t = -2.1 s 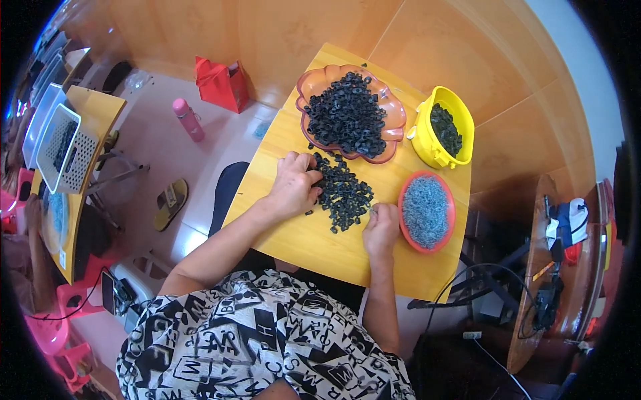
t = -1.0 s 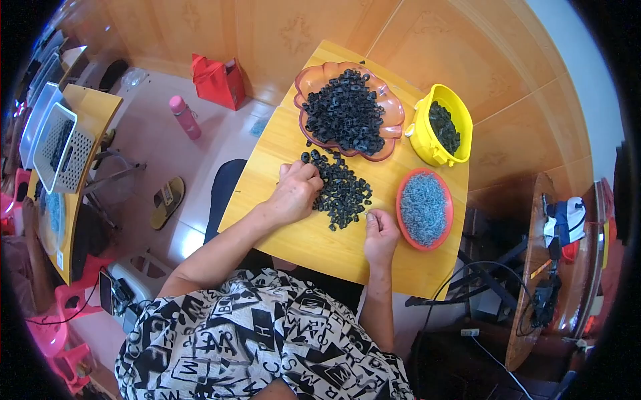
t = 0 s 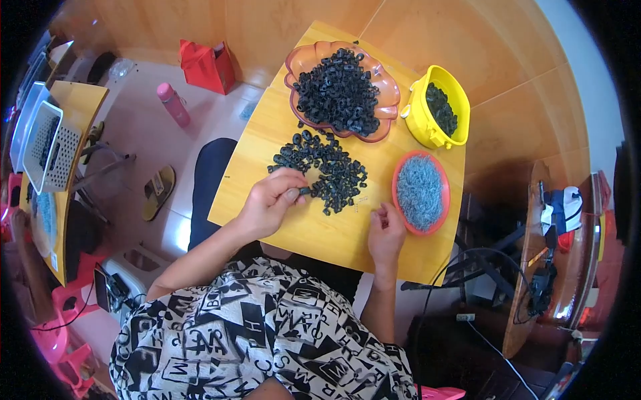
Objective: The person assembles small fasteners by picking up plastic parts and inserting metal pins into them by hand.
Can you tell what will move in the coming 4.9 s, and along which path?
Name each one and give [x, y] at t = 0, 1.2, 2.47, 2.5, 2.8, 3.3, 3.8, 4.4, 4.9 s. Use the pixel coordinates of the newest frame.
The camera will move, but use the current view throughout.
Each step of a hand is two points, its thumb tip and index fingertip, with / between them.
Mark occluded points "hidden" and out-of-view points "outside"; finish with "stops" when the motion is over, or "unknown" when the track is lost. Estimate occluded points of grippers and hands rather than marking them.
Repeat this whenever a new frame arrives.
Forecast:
black plastic fastener housing: [304, 191] [298, 203] [284, 213] [284, 213] [284, 214] [299, 206] [303, 210] [306, 213] [305, 217]
small black plastic insert: hidden hidden hidden hidden hidden [319, 200] [311, 211] [310, 214] [309, 218]
small metal pin: [382, 206] [326, 211] hidden hidden hidden hidden hidden hidden hidden
left hand: [299, 193]/[306, 189] [297, 206]/[302, 200] [278, 216]/[287, 209] [276, 215]/[285, 207] [275, 215]/[285, 208] [292, 208]/[301, 200] [295, 210]/[304, 204] [306, 216]/[310, 212] [304, 219]/[307, 215]
right hand: [375, 215]/[382, 207] [329, 215]/[329, 209] [323, 217]/[326, 213] [326, 213]/[329, 208] [300, 207]/[305, 204] [325, 204]/[324, 201] [316, 213]/[313, 208] [314, 218]/[315, 216] [312, 218]/[313, 217]

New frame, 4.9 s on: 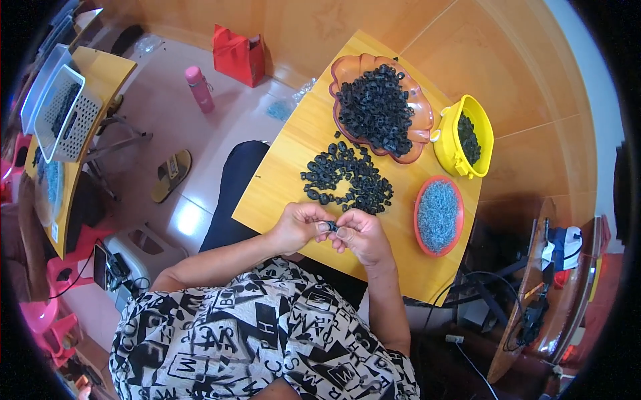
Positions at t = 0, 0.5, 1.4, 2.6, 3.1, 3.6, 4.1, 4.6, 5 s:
black plastic fastener housing: [311, 194] [311, 194] hidden [335, 223] [334, 229] [333, 232] [324, 218] stops
small black plastic insert: hidden hidden hidden hidden hidden hidden [338, 200] [334, 196] [339, 217]
small metal pin: hidden hidden hidden [354, 227] [337, 232] hidden hidden hidden hidden
left hand: [330, 227]/[333, 224] [332, 226]/[341, 217] [312, 210]/[316, 201] [328, 222]/[336, 216] [329, 233]/[335, 223] [326, 232]/[334, 227] [315, 218]/[324, 210] stops
right hand: [339, 228]/[339, 226] [348, 223]/[344, 222] [402, 214]/[403, 211] [360, 229]/[360, 226] [340, 233]/[343, 231] [336, 237]/[338, 233] [343, 211]/[347, 202] [338, 206]/[338, 197] [347, 217]/[344, 211]

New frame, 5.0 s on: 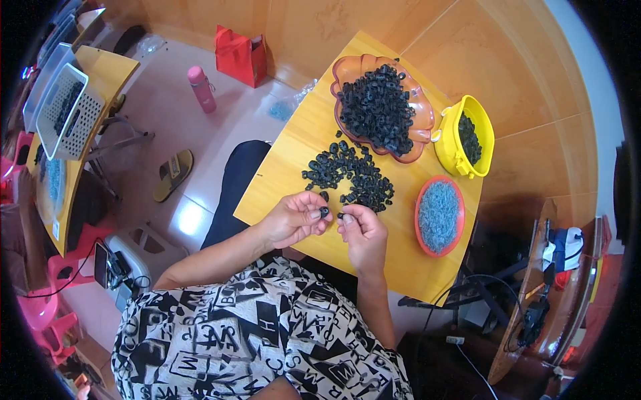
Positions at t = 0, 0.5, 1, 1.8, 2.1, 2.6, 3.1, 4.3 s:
black plastic fastener housing: [324, 212] [327, 220] [329, 222] [330, 234] [331, 228] hidden hidden hidden
black plastic fastener housing: [324, 195] [324, 195] [324, 195] [324, 195] [324, 195] [324, 195] [324, 195] [336, 212]
small black plastic insert: [340, 216] [333, 221] [333, 223] [333, 234] [334, 228] hidden hidden hidden
left hand: [318, 213]/[326, 207] [324, 221]/[330, 217] [329, 225]/[333, 222] [331, 234]/[333, 235] [331, 231]/[335, 230] [329, 231]/[337, 215] [318, 223]/[323, 218] [332, 218]/[338, 209]
right hand: [348, 216]/[346, 210] [338, 224]/[336, 215] [338, 226]/[339, 224] [335, 237]/[336, 236] [338, 231]/[338, 231] [490, 154]/[483, 156] [390, 222]/[393, 215] [378, 225]/[383, 215]

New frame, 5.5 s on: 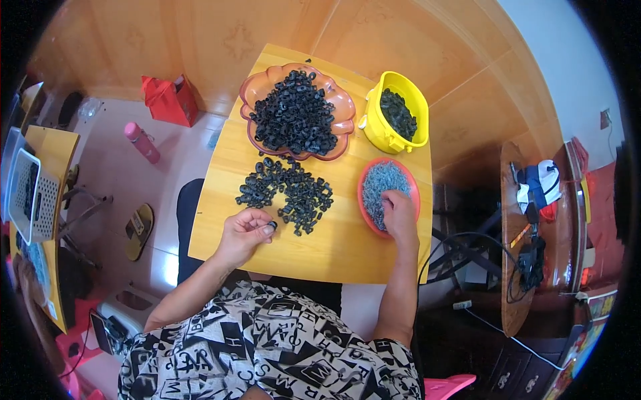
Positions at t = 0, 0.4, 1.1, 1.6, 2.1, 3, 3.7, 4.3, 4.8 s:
small black plastic insert: hidden hidden hidden hidden hidden hidden [294, 228] [283, 231] [281, 233]
small metal pin: hidden [382, 196] [318, 218] [281, 235] hidden hidden hidden hidden hidden
left hand: [269, 230]/[270, 220] [269, 233]/[270, 224] [268, 231]/[272, 221] [272, 235]/[278, 227] [275, 238]/[280, 232] [265, 226]/[269, 220] [268, 230]/[273, 222] [273, 233]/[278, 226] [275, 235]/[280, 229]
right hand: [386, 203]/[385, 197] [384, 202]/[384, 198] [326, 223]/[324, 220] [284, 237]/[286, 239] [280, 237]/[284, 238] [311, 238]/[314, 232] [298, 229]/[296, 227] [288, 231]/[285, 231] [286, 237]/[288, 239]

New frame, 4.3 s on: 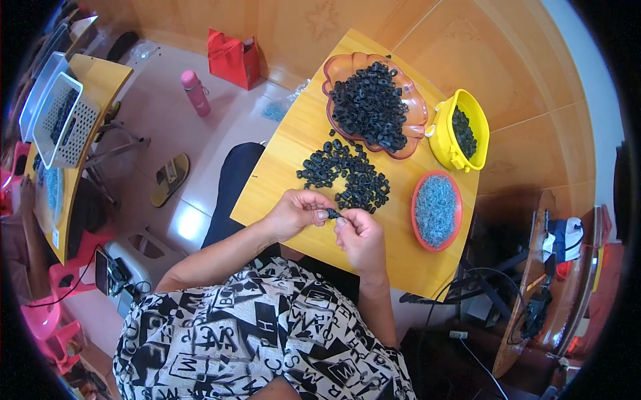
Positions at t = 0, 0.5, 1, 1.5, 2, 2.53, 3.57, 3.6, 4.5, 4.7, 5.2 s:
black plastic fastener housing: [332, 213] [331, 217] [330, 216] [329, 217] [397, 173] hidden hidden hidden hidden hidden hidden
small metal pin: hidden hidden hidden hidden hidden hidden hidden hidden [409, 217] [354, 213] [351, 213]
left hand: [327, 215]/[334, 209] [328, 218]/[334, 213] [329, 219]/[333, 217] [327, 220]/[330, 218] [325, 210]/[332, 197] [329, 219]/[334, 214] [353, 201]/[360, 199] [352, 201]/[360, 199] [327, 213]/[330, 205] [328, 220]/[334, 211] [324, 213]/[325, 205]
right hand: [344, 218]/[340, 216] [338, 222]/[340, 225] [337, 220]/[338, 223] [331, 220]/[331, 225] [406, 183]/[398, 192] [414, 192]/[408, 197] [426, 221]/[429, 215] [428, 220]/[430, 215] [414, 216]/[417, 209] [360, 217]/[362, 208] [356, 216]/[358, 210]

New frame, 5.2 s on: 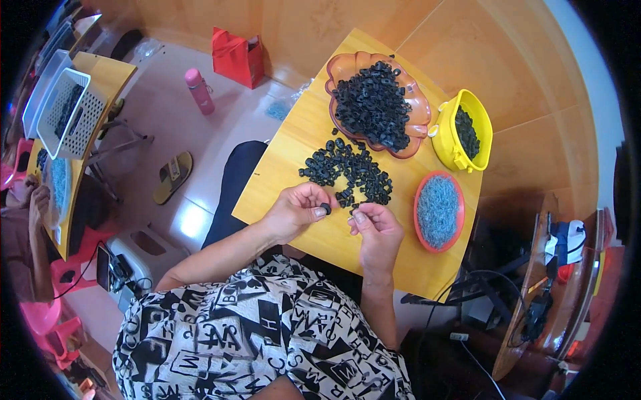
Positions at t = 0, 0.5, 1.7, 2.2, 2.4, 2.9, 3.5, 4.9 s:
black plastic fastener housing: [325, 209] [329, 213] [323, 214] [325, 214] [326, 216] [326, 219] [329, 222] hidden
small metal pin: [354, 212] [337, 216] hidden hidden hidden hidden hidden hidden
left hand: [327, 212]/[327, 203] [324, 214]/[329, 207] [315, 214]/[323, 208] [318, 215]/[325, 209] [320, 216]/[327, 210] [325, 220]/[329, 215] [326, 223]/[328, 222] [308, 188]/[315, 166]
right hand: [359, 215]/[361, 209] [342, 216]/[346, 209] [343, 204]/[343, 196] [339, 218]/[336, 213] [339, 220]/[335, 216] [338, 222]/[335, 220] [337, 225]/[335, 223] [427, 225]/[428, 207]

